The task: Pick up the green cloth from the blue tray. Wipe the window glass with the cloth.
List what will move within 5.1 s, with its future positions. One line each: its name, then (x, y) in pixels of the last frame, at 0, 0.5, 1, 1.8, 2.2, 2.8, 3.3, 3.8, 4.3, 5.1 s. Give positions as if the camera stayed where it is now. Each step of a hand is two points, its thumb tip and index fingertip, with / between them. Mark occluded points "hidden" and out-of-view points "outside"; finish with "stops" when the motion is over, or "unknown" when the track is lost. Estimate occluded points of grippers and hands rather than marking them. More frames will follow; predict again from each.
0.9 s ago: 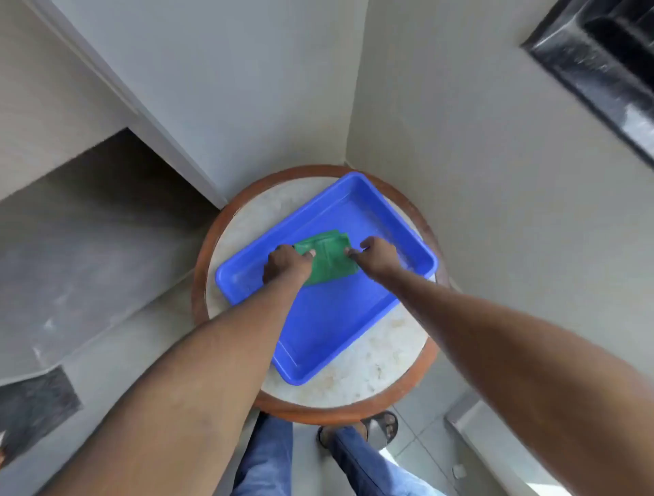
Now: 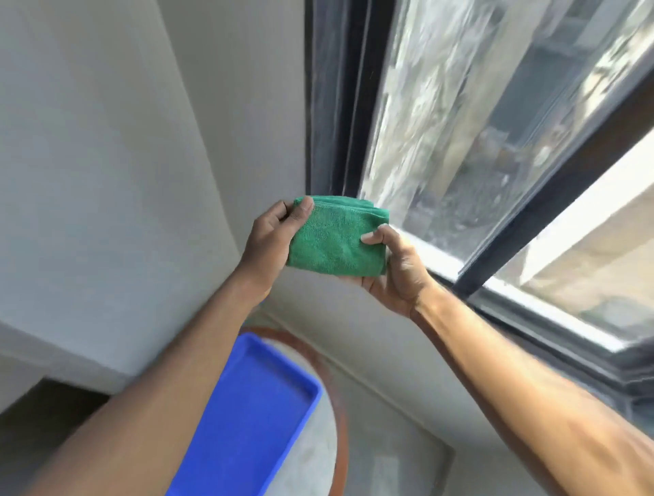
green cloth: (337, 236) outside outside outside hidden outside outside hidden hidden hidden
left hand: (314, 193)/(316, 216) outside outside outside outside outside outside outside unknown
right hand: (366, 234)/(345, 220) outside outside outside outside outside outside unknown

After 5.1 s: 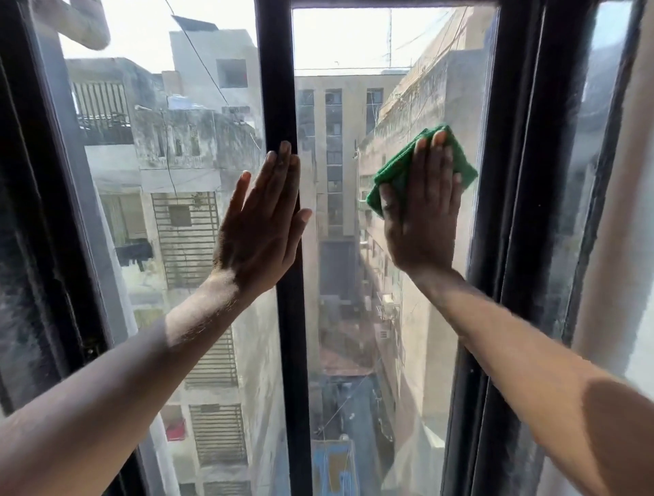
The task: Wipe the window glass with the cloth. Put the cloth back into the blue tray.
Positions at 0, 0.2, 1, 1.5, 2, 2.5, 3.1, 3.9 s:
green cloth: (422, 176) (367, 305) (384, 107) (438, 222) (431, 237) (383, 310) (310, 305) outside
left hand: (297, 204)/(285, 154) (298, 205)/(286, 155) (298, 205)/(286, 154) (293, 206)/(283, 156) (291, 213)/(282, 165) (289, 213)/(283, 164) (253, 243)/(246, 284) outside
right hand: (379, 193)/(418, 152) (342, 336)/(338, 291) (345, 132)/(385, 81) (395, 246)/(436, 217) (396, 242)/(439, 220) (382, 300)/(384, 284) (343, 260)/(299, 273) outside

